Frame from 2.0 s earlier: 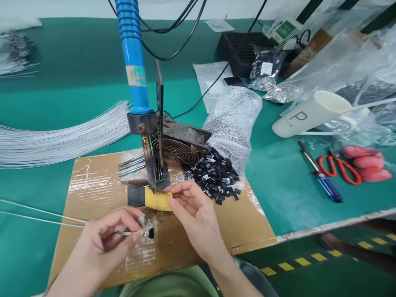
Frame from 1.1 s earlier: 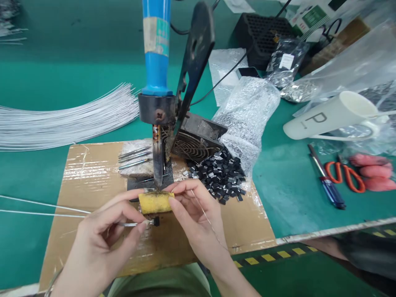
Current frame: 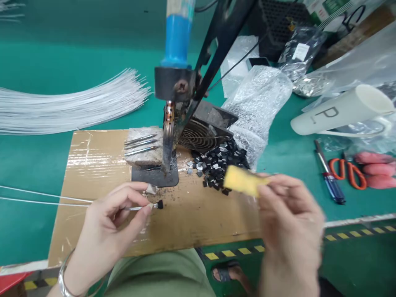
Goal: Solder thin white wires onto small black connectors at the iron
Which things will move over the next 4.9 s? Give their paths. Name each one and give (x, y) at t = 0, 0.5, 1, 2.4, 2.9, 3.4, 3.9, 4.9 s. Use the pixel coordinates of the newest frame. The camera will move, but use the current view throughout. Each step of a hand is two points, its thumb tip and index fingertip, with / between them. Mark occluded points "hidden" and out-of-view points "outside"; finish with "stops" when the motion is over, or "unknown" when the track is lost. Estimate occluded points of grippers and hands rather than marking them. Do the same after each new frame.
yellow sponge: (244, 181) (269, 170) stops
white wire pair with black connector: (135, 209) (141, 203) (145, 198) (143, 189) (142, 186) (142, 183) stops
thin solder wire: hidden hidden (200, 209) (203, 210) (197, 218) (198, 216) stops
left hand: (149, 204)/(146, 213) (158, 200)/(155, 206) (162, 196)/(163, 202) (161, 185)/(157, 189) (159, 184)/(158, 188) (161, 182)/(156, 184) (161, 179)/(157, 182) (160, 179)/(160, 182)
right hand: (255, 182)/(264, 182) (322, 187)/(284, 171) (169, 190)/(165, 193) (193, 191)/(193, 204) (175, 195)/(182, 204) stops

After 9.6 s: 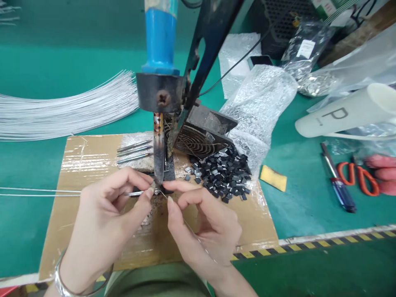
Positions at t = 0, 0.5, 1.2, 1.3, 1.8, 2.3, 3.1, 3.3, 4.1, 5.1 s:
white wire pair with black connector: (135, 194) (135, 194) (134, 194) (134, 194) (135, 195) (135, 195) (135, 195) (135, 196) (135, 198) (143, 216)
left hand: (153, 193)/(153, 195) (153, 194)/(153, 197) (154, 194)/(154, 197) (154, 194)/(154, 196) (154, 193)/(153, 196) (153, 194)/(153, 198) (152, 195)/(155, 199) (153, 194)/(156, 198) (152, 196)/(156, 201) (130, 216)/(137, 212)
right hand: (171, 205)/(174, 216) (171, 204)/(174, 216) (170, 204)/(172, 214) (170, 203)/(171, 215) (170, 203)/(170, 214) (170, 203)/(171, 213) (167, 202)/(171, 212) (168, 202)/(171, 212) (167, 203)/(171, 213) (391, 229)/(305, 226)

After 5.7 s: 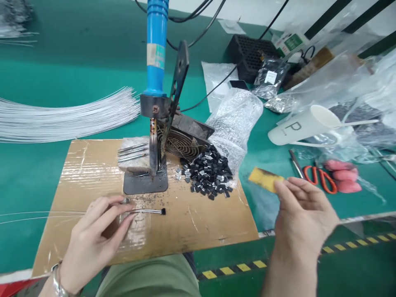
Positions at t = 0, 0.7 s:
yellow sponge: (265, 179) (152, 190)
left hand: (127, 214)/(133, 210) (138, 193)/(140, 185)
right hand: (274, 180)/(285, 181) (167, 186)/(168, 184)

